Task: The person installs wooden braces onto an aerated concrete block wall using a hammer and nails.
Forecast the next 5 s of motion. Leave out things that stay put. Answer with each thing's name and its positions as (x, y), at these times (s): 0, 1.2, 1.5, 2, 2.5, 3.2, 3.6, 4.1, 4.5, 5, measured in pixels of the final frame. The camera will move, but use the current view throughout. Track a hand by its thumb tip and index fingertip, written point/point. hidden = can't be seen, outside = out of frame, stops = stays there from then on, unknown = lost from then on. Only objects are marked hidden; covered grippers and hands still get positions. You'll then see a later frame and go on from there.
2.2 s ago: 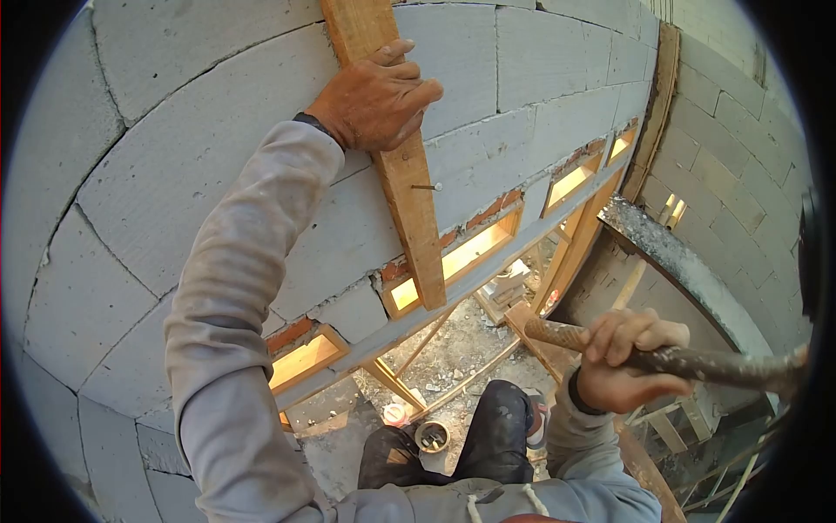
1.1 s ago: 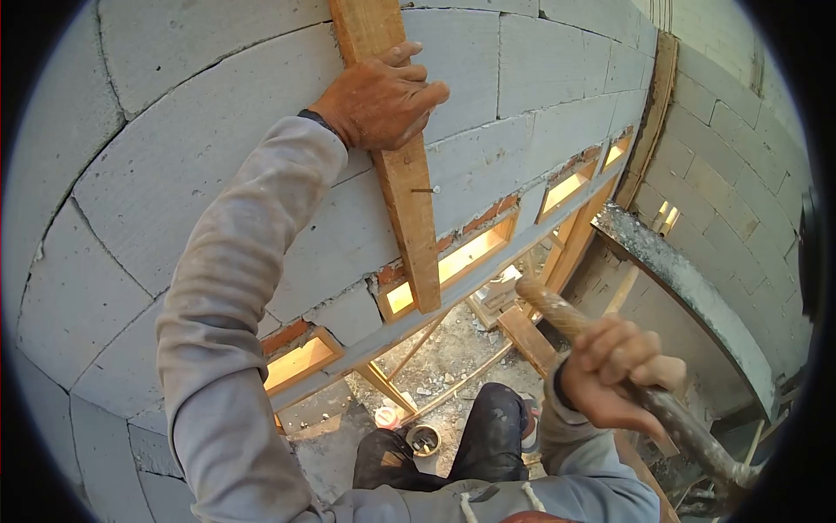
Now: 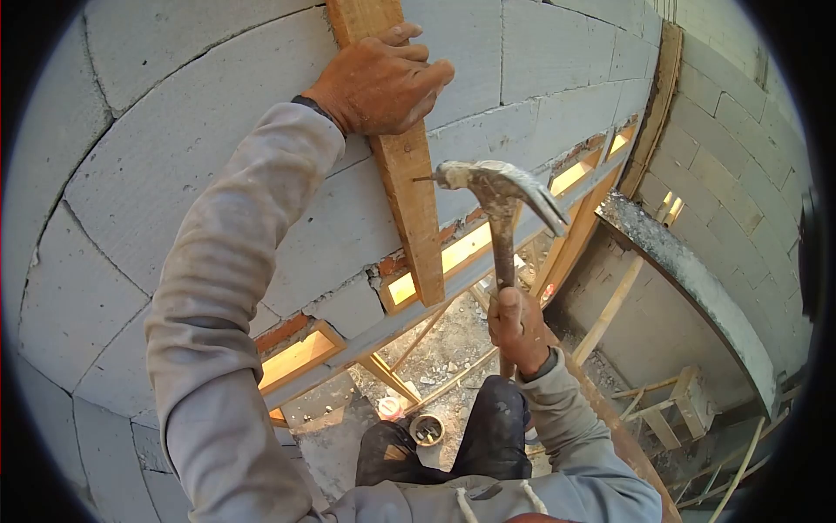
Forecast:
claw hammer with wooden handle: (503, 259) (728, 325) (503, 266) (506, 265) (660, 378) (529, 244) (773, 368) (764, 365) (534, 285) (654, 262)
left hand: (429, 90)/(433, 81) (443, 82)/(438, 74) (448, 92)/(442, 81) (446, 87)/(430, 82) (436, 84)/(427, 76) (440, 80)/(433, 62) (438, 75)/(431, 59) (438, 77)/(431, 61) (441, 84)/(435, 67) (430, 49)/(430, 31)
right hand: (499, 294)/(494, 309) (743, 366)/(698, 303) (503, 297)/(503, 315) (497, 294)/(498, 317) (671, 419)/(633, 356) (545, 293)/(525, 297) (765, 423)/(742, 343) (767, 422)/(752, 342) (534, 323)/(520, 339) (654, 303)/(580, 304)

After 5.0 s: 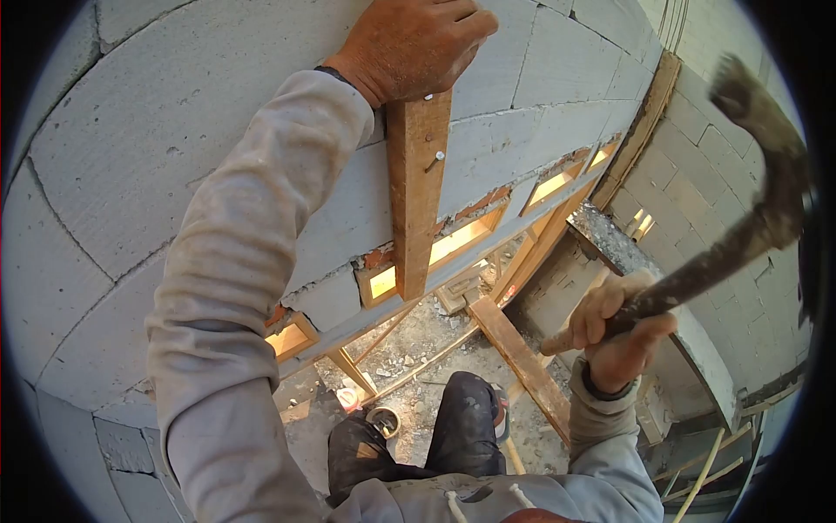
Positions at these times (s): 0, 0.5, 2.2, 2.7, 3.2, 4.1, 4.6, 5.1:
claw hammer with wooden handle: (679, 285) (630, 168) (697, 109) (574, 267) (486, 342) (453, 322) stops
left hand: (480, 41)/(486, 23) (467, 22)/(463, 17) (469, 1)/outside unknown
right hand: (679, 320)/(606, 316) (661, 188)/(641, 237) (715, 105)/(676, 139) unknown

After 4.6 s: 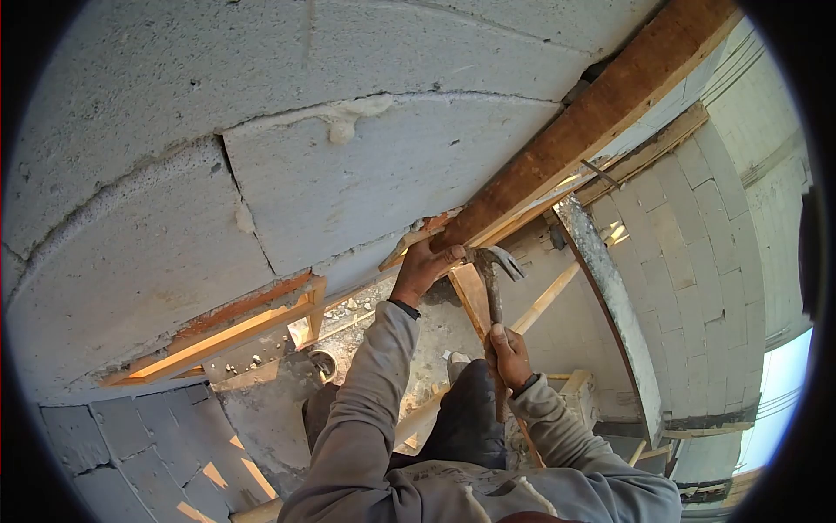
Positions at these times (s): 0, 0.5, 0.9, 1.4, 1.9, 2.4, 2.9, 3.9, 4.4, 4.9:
claw hammer with wooden handle: (495, 311) (497, 309) (514, 315) (511, 299) (507, 300) (528, 306) (584, 284) (717, 430) (734, 422) (737, 422)
left hand: (461, 249)/(452, 225) (460, 255)/(452, 229) (464, 255)/(444, 231) (465, 253)/(451, 234) (469, 246)/(448, 230) (475, 244)/(454, 232) (476, 248)/(456, 233) (468, 247)/(447, 233) (472, 250)/(450, 233) (479, 251)/(453, 234)
right hand: (499, 324)/(490, 350) (502, 326)/(493, 350) (519, 332)/(503, 353) (513, 315)/(491, 336) (508, 317)/(488, 338) (533, 325)/(510, 338) (584, 310)/(562, 294) (710, 455)/(706, 413) (727, 436)/(728, 384) (731, 455)/(741, 410)

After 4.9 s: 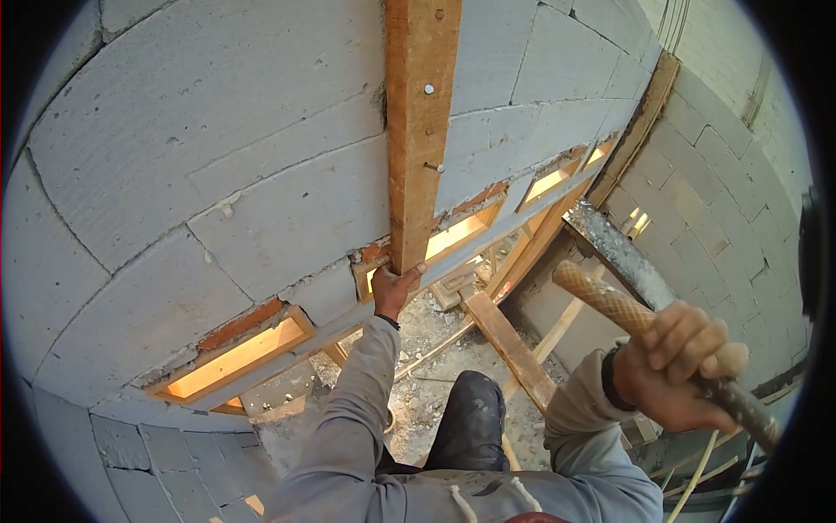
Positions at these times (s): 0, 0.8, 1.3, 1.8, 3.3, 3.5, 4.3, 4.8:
claw hammer with wooden handle: (716, 386) (600, 283) (589, 288) (608, 292) (721, 329) (477, 251) (698, 342) (673, 347)
right hand: (724, 438)/(710, 366) (598, 316)/(534, 308) (585, 320)/(519, 311) (610, 322)/(540, 309) (742, 374)/(704, 314) (525, 302)/(488, 297) (711, 389)/(668, 319) (672, 370)/(614, 303)

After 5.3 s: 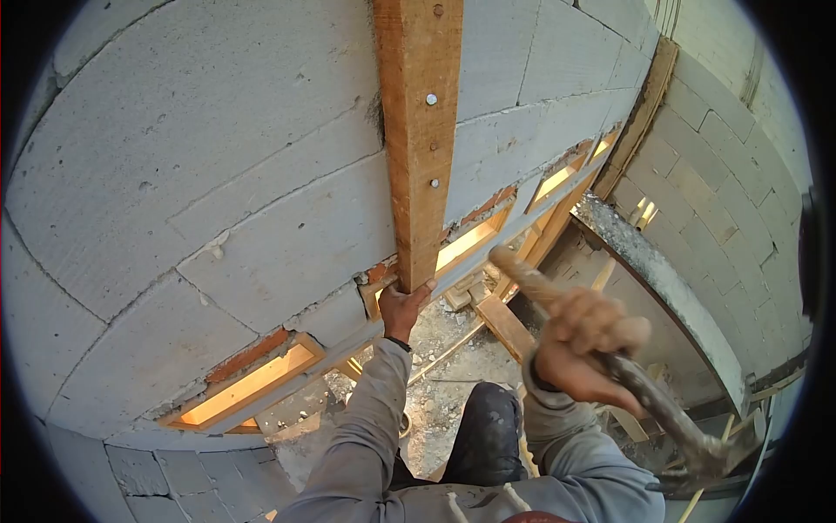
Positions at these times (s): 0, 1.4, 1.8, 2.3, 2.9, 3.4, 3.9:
claw hammer with wooden handle: (631, 377) (508, 347) (518, 361) (522, 364) (528, 367) (531, 371) (525, 368)
right hand: (647, 413)/(600, 344) (513, 354)/(492, 382) (518, 365)/(501, 391) (522, 369)/(507, 396) (524, 369)/(514, 391) (526, 371)/(518, 391) (519, 368)/(513, 388)

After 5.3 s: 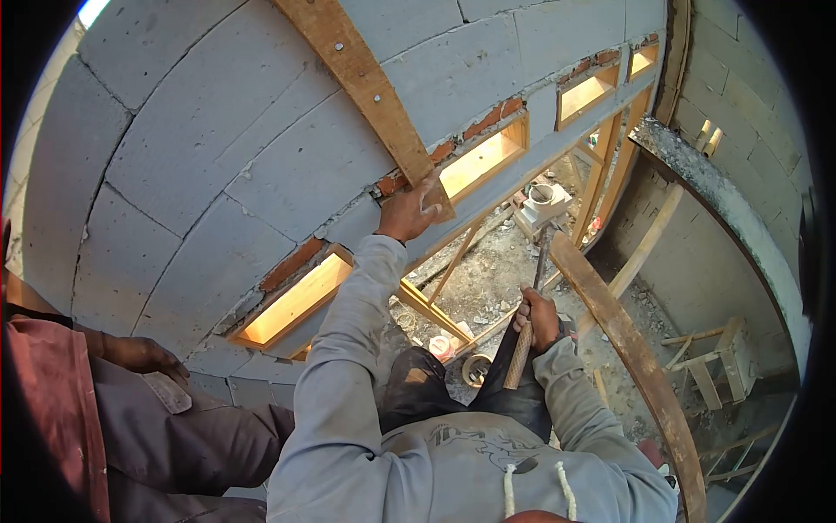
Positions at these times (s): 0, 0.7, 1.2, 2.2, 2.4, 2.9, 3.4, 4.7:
claw hammer with wooden handle: (537, 285) (532, 280) (536, 281) (536, 272) (528, 262) (580, 247) outside outside
left hand: (438, 210)/(434, 169) (412, 218)/(395, 207) (385, 211)/(368, 199) (148, 28)/(146, 33) unknown
right hand: (524, 286)/(526, 300) (520, 284)/(522, 297) (523, 284)/(524, 296) (524, 274)/(526, 286) (517, 261)/(520, 271) (570, 244)/(573, 251) outside outside

